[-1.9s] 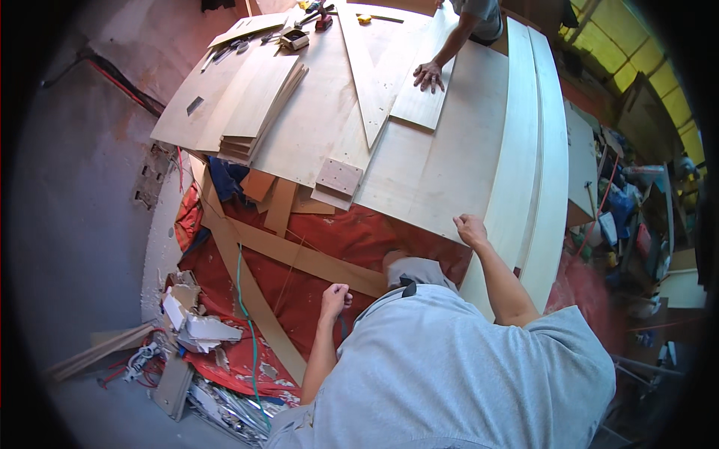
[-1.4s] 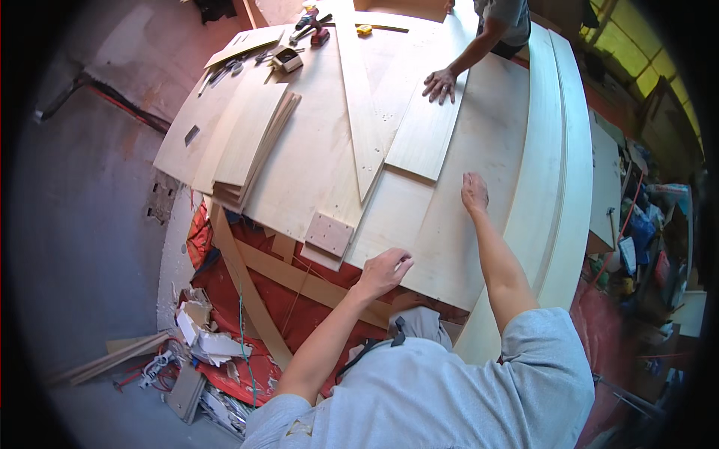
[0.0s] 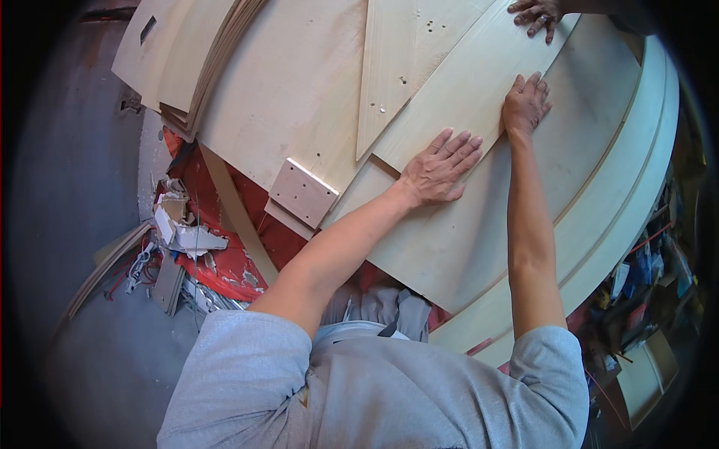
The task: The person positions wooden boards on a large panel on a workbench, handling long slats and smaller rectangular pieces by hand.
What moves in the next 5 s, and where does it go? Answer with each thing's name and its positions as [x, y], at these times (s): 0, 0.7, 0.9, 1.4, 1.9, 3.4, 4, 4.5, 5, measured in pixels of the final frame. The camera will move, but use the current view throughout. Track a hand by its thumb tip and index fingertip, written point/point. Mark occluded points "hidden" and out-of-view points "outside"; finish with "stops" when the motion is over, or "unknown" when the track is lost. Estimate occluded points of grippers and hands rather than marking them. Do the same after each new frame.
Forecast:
long pale wooden board: [511, 45] [478, 82] [454, 105] [507, 61] [499, 64] [464, 105] [476, 112] [400, 181] [392, 188]
right hand: [516, 76]/[537, 73] [488, 116]/[512, 109] [482, 125]/[506, 118] [508, 87]/[533, 86] [524, 50]/[548, 54] [488, 97]/[520, 98] [516, 44]/[548, 51] [496, 80]/[530, 84] unknown

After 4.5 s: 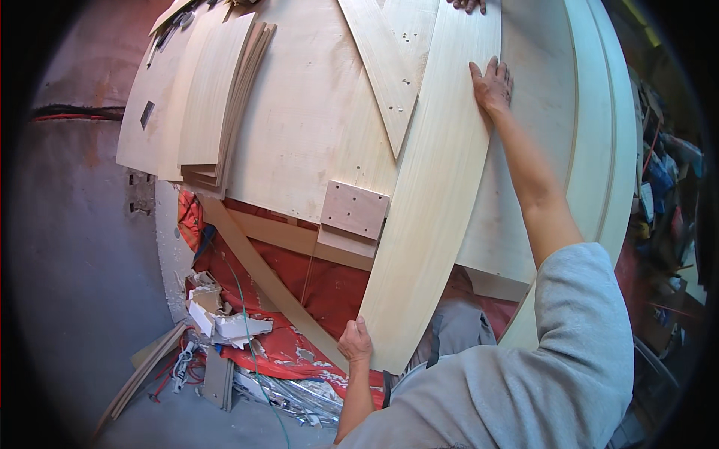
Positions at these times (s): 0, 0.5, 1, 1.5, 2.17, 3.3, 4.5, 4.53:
long pale wooden board: [449, 129] [441, 161] [436, 171] [440, 173] [431, 189] [444, 147] [424, 217] [424, 218]
left hand: [360, 318]/[359, 330] [351, 347]/[350, 356] [355, 340]/[351, 344] [390, 257]/[378, 268] [364, 304]/[363, 316] [384, 267]/[373, 268] [359, 324]/[357, 337] [358, 327]/[357, 340]

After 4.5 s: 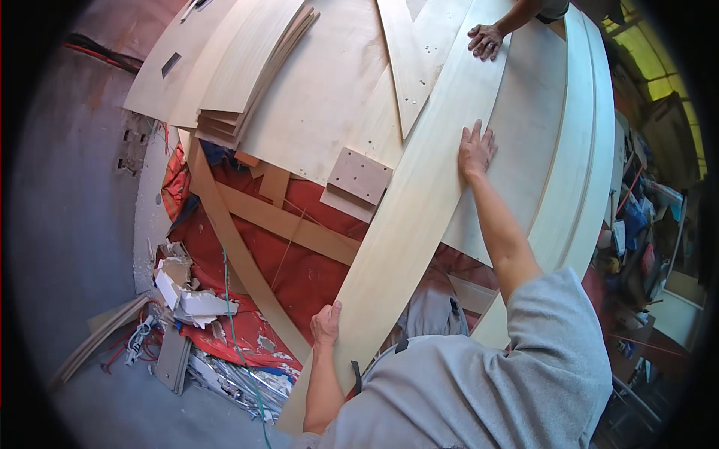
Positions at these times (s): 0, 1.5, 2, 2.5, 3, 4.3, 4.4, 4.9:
long pale wooden board: [416, 202] [417, 209] [406, 228] [404, 227] [424, 184] [389, 262] [385, 269] [366, 304]
left hand: [338, 302]/[333, 318] [366, 259]/[355, 278] [336, 299]/[335, 314] [327, 315]/[327, 330] [373, 242]/[362, 254] [323, 317]/[328, 326] [319, 322]/[325, 329] [306, 349]/[311, 355]
right hand: [464, 130]/[480, 122] [475, 88]/[495, 82] [459, 124]/[482, 116] [447, 138]/[473, 127] [479, 65]/[493, 60] [454, 135]/[472, 125] [451, 141]/[470, 131] [437, 187]/[465, 176]

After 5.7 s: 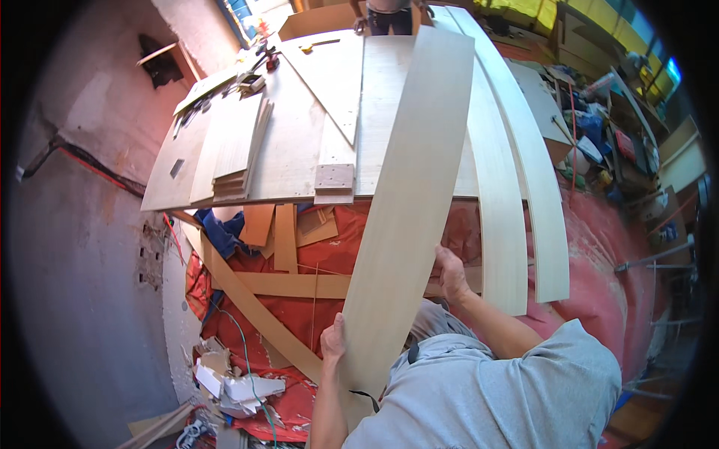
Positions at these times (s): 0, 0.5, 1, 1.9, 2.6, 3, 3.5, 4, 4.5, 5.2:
long pale wooden board: [393, 253] [474, 237] [625, 317] hidden hidden [669, 369] [639, 280] [599, 230] [601, 251] [583, 280]
left hand: [338, 315]/[344, 335] [410, 245]/[411, 273] [613, 328]/[597, 318] [617, 439]/[632, 423] unknown
right hand: [439, 247]/[426, 249] [487, 319]/[460, 305] [621, 350]/[611, 325] unknown

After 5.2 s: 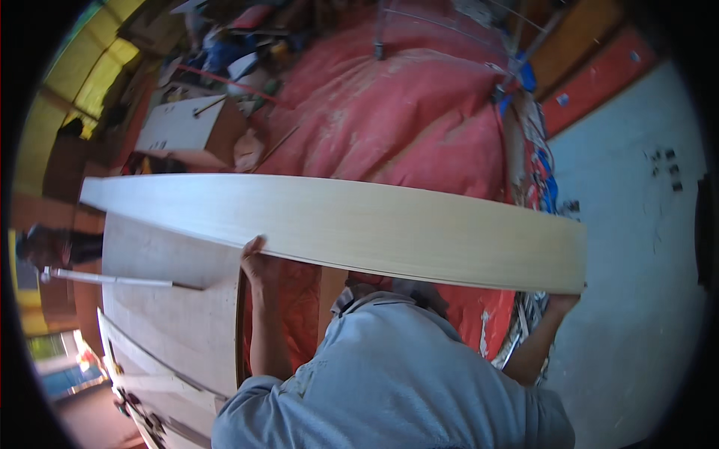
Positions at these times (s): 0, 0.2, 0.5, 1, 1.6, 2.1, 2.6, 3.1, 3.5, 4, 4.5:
long pale wooden board: [326, 222] [241, 218] [227, 222] [228, 231] [229, 226] [135, 204] stops
left hand: [250, 245]/[252, 239] [239, 241]/[248, 231] [251, 243]/[256, 233] [253, 259]/[247, 264] [326, 362]/[328, 360] [334, 370]/[335, 367] [325, 388]/[327, 384] [342, 397]/[344, 393] [328, 414]/[330, 410] [381, 403]/[383, 399] [336, 402]/[338, 397]
right hand: [577, 280]/[566, 264] [585, 277]/[566, 264] [510, 227]/[504, 228] [455, 235]/[455, 237] [369, 220]/[371, 220] [361, 215]/[371, 220] [310, 260]/[320, 263] [223, 308]/[218, 299] [204, 332]/[194, 322] [202, 325]/[192, 313] [204, 325]/[193, 315]

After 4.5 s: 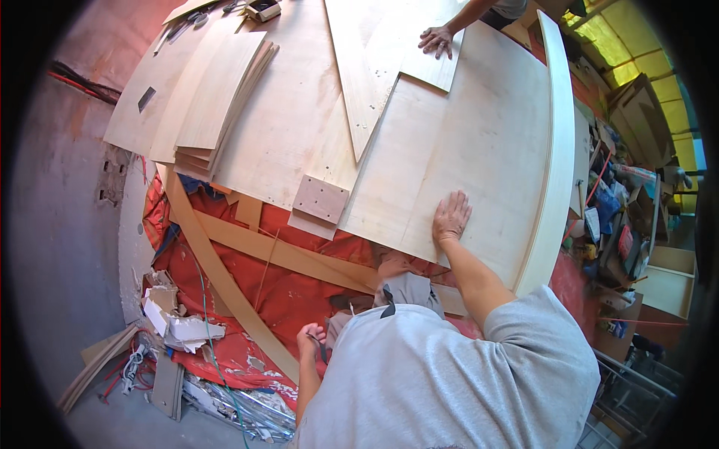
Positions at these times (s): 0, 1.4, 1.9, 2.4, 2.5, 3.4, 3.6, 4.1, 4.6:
long pale wooden board: [433, 39] [429, 54] [424, 55] [425, 70] [424, 70] [427, 65] [425, 66] [419, 83] [415, 95]
left hand: [313, 326]/[316, 325] [446, 133]/[444, 104] [441, 136]/[448, 116] unknown
right hand: [442, 203]/[454, 192] [443, 72]/[458, 71] [442, 76]/[459, 74] [434, 98]/[451, 95] [432, 104]/[450, 100] [426, 125]/[445, 121] [447, 86]/[463, 90] [443, 66]/[460, 65] [434, 93]/[444, 85]

